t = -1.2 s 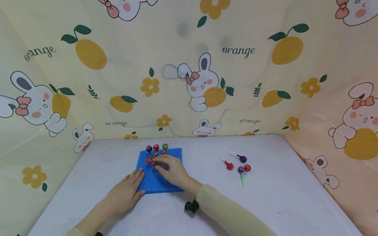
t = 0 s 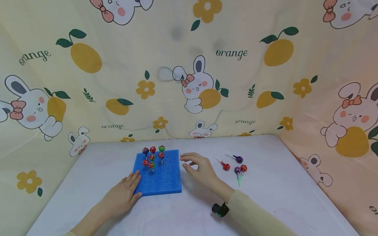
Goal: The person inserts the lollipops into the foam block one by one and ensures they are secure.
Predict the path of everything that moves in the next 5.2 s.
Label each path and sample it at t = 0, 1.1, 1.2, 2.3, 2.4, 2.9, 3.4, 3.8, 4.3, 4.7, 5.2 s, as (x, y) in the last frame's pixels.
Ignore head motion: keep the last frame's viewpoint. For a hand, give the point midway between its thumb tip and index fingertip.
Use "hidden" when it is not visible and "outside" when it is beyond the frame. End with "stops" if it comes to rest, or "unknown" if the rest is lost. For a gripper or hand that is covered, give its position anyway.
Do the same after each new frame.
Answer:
red lollipop with white stick: (226, 167) (226, 167) (226, 167) (226, 166) (226, 166) (227, 166) (227, 164) (222, 161) (213, 160) (204, 159) (189, 160)
right hand: (185, 162) (227, 168) (228, 169) (229, 169) (229, 169) (228, 169) (228, 165) (223, 161) (214, 160) (204, 160) (190, 161)

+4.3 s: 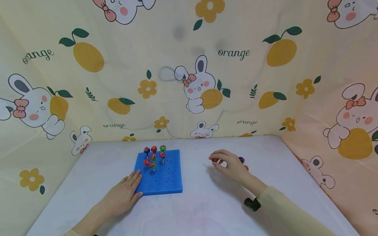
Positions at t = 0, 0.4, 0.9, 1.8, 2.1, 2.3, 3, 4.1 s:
red lollipop with white stick: (214, 160) (205, 159) (191, 160) (171, 161) (168, 161) (166, 162) (163, 161) (160, 164)
right hand: (215, 161) (205, 160) (191, 161) (173, 162) (170, 161) (168, 161) (164, 161) (163, 163)

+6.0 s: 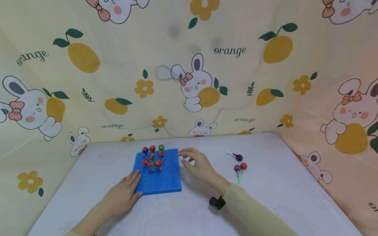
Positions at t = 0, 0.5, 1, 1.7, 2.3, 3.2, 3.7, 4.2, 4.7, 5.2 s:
purple lollipop with green stick: (237, 168) (237, 168) (237, 168) (237, 168) (237, 167) (236, 169) (235, 164) (226, 160) (214, 157) (199, 156)
right hand: (183, 158) (205, 157) (223, 157) (238, 164) (237, 167) (236, 168) (236, 164) (228, 159) (215, 156) (200, 155)

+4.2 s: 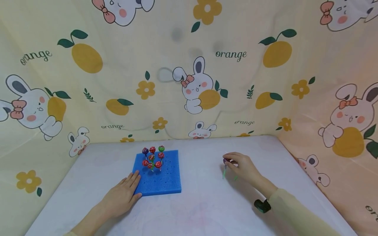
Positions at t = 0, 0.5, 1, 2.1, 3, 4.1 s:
purple lollipop with green stick: (226, 161) (214, 158) (199, 158) (175, 157) (170, 158) (167, 162)
right hand: (228, 161) (215, 158) (200, 156) (176, 157) (171, 159) (167, 162)

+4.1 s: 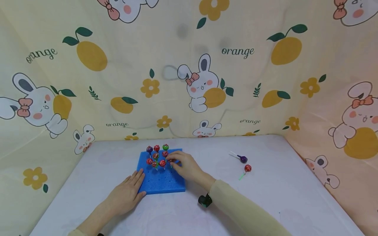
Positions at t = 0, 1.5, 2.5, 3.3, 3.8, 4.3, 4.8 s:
right hand: (171, 161) (189, 158) (233, 160) (251, 165) (250, 167) (250, 167) (248, 162)

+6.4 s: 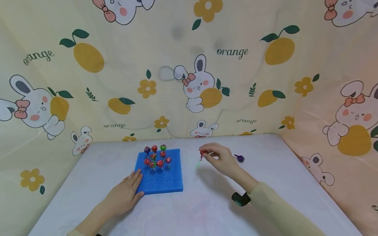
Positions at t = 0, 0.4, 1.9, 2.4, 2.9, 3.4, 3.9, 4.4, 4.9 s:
red lollipop with green stick: (203, 152) (190, 155) (161, 168) (158, 170) (156, 172) stops
right hand: (204, 152) (191, 154) (161, 168) (159, 170) (156, 173) (156, 174) (156, 173) (160, 170) (175, 161)

